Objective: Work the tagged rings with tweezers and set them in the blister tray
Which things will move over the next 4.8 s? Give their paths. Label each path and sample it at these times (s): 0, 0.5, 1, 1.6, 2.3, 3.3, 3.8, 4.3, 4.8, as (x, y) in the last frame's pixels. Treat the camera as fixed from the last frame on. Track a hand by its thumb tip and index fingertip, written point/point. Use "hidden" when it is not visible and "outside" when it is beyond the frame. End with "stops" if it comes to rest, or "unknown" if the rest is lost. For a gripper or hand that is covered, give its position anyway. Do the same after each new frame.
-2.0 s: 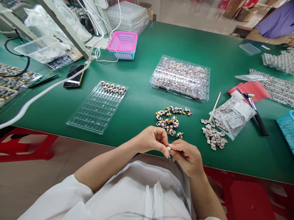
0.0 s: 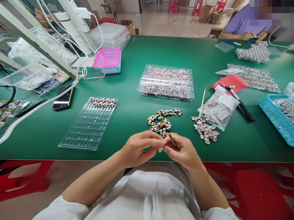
white ring with yellow tag: (161, 148) (161, 142) (161, 141) (162, 140) (162, 140) (161, 142) (160, 143) (160, 142) (165, 140)
metal tweezers: (172, 141) (168, 141) (172, 140) (177, 142) (176, 141) (173, 144) (169, 145) (165, 141) (170, 138)
left hand: (156, 146)/(167, 146) (157, 141)/(165, 138) (157, 140)/(165, 138) (165, 139)/(165, 137) (166, 140)/(165, 138) (165, 144)/(162, 143) (166, 145)/(163, 144) (162, 138)/(163, 142) (169, 147)/(169, 142)
right hand: (164, 147)/(162, 148) (165, 144)/(163, 142) (167, 141)/(165, 143) (168, 144)/(167, 142) (167, 143)/(166, 142) (166, 145)/(162, 144) (164, 147)/(159, 144) (164, 146)/(163, 141) (169, 143)/(166, 139)

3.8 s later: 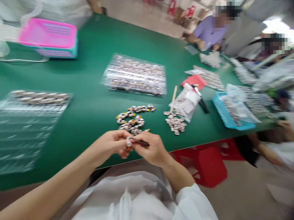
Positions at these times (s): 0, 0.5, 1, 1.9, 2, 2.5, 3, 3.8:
white ring with yellow tag: (129, 142) (131, 140) (136, 138) (136, 135) (135, 135) (134, 134) (133, 136) (130, 138)
metal tweezers: (140, 142) (135, 139) (141, 135) (142, 135) (142, 135) (143, 142) (139, 143) (132, 147)
left hand: (135, 142)/(133, 142) (133, 136)/(134, 139) (139, 144)/(140, 139) (134, 140)/(136, 137) (134, 140)/(136, 137) (134, 140)/(133, 136) (134, 143)/(133, 137) (129, 136)/(133, 139)
right hand: (133, 145)/(128, 142) (135, 144)/(133, 139) (140, 140)/(137, 136) (136, 138)/(136, 140) (137, 138)/(136, 140) (138, 142)/(133, 140) (140, 142)/(133, 141) (137, 144)/(127, 143)

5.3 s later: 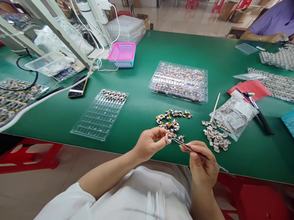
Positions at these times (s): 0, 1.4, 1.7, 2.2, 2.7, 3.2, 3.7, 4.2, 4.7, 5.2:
white ring with yellow tag: (168, 139) (170, 141) (170, 142) (171, 144) (172, 144) (172, 146) (173, 147) (172, 140) stops
metal tweezers: (200, 154) (196, 151) (198, 149) (183, 144) (183, 141) (184, 143) (185, 144) (192, 143) (184, 150) (188, 143)
left hand: (169, 139)/(170, 136) (170, 142)/(171, 140) (172, 144)/(170, 143) (174, 144)/(173, 142) (174, 145)/(178, 141) (173, 146)/(178, 143) (172, 146)/(179, 143) (175, 139)/(177, 137) stops
right hand: (194, 153)/(192, 150) (191, 151)/(189, 148) (197, 149)/(192, 148) (171, 146)/(173, 142) (174, 143)/(175, 142) (175, 143)/(176, 145) (175, 145)/(177, 145) (183, 144)/(180, 141) (176, 146)/(176, 142) (175, 142)/(176, 141)

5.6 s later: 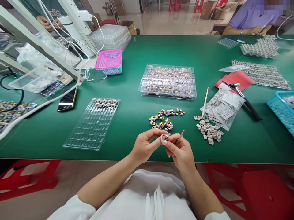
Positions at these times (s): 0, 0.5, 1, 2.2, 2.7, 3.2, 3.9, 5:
white ring with yellow tag: (164, 139) (164, 140) (164, 142) (167, 145) (165, 148) (164, 148) (165, 147) (168, 146)
metal tweezers: (178, 140) (179, 142) (178, 144) (178, 144) (177, 154) (177, 163) (175, 165) (178, 143)
left hand: (165, 138)/(166, 134) (165, 139)/(167, 135) (164, 140)/(166, 139) (165, 145)/(169, 141) stops
right hand: (165, 142)/(168, 142) (166, 143)/(168, 143) (166, 143)/(169, 143) (169, 143)/(173, 141) (168, 151)/(168, 147) (172, 151)/(166, 148) (172, 152)/(168, 149) (169, 146)/(167, 145)

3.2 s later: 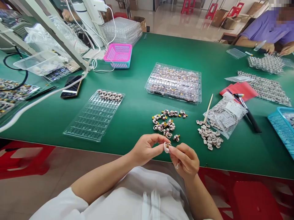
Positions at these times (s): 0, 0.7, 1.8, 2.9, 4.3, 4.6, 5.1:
white ring with yellow tag: (166, 147) (168, 147) (171, 146) (165, 137) (171, 141) (170, 139) (165, 138)
metal tweezers: (178, 164) (176, 165) (181, 145) (198, 149) (216, 154) (207, 151) (179, 152)
small white plastic cap: hidden hidden hidden hidden (210, 150) (199, 144) (170, 141)
left hand: (167, 145)/(169, 144) (170, 147)/(171, 145) (169, 146)/(170, 143) (168, 137)/(167, 136) (172, 141)/(171, 142) (173, 139)/(171, 139) (167, 137)/(166, 137)
right hand: (174, 152)/(170, 148) (173, 152)/(171, 149) (171, 146)/(170, 145) (200, 150)/(192, 145) (211, 150)/(210, 148) (202, 148)/(200, 145) (172, 149)/(170, 143)

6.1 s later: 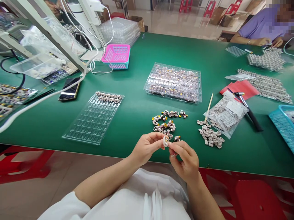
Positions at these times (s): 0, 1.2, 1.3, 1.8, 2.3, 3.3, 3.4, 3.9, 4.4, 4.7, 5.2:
white ring with yellow tag: (165, 141) (168, 144) (168, 144) (169, 144) (171, 145) (170, 145) (171, 145) (171, 145) (172, 147) (172, 148) (169, 150)
metal tweezers: (175, 154) (183, 146) (184, 147) (184, 147) (185, 149) (184, 146) (185, 147) (185, 149) (184, 145) (182, 145) (182, 150)
left hand: (168, 141)/(167, 140) (168, 143)/(170, 141) (168, 143)/(170, 141) (168, 145)/(173, 139) (167, 145)/(174, 139) (167, 144)/(175, 140) (167, 144)/(174, 139) (167, 145)/(174, 139) (168, 146)/(176, 141) (169, 148)/(177, 142) (167, 149)/(174, 145)
right hand: (173, 153)/(167, 145) (174, 147)/(172, 143) (174, 147)/(173, 143) (174, 146)/(173, 141) (174, 147)/(174, 143) (173, 146)/(172, 140) (173, 146)/(173, 141) (173, 148)/(173, 145) (174, 146)/(171, 140) (173, 147)/(170, 141) (170, 150)/(169, 146)

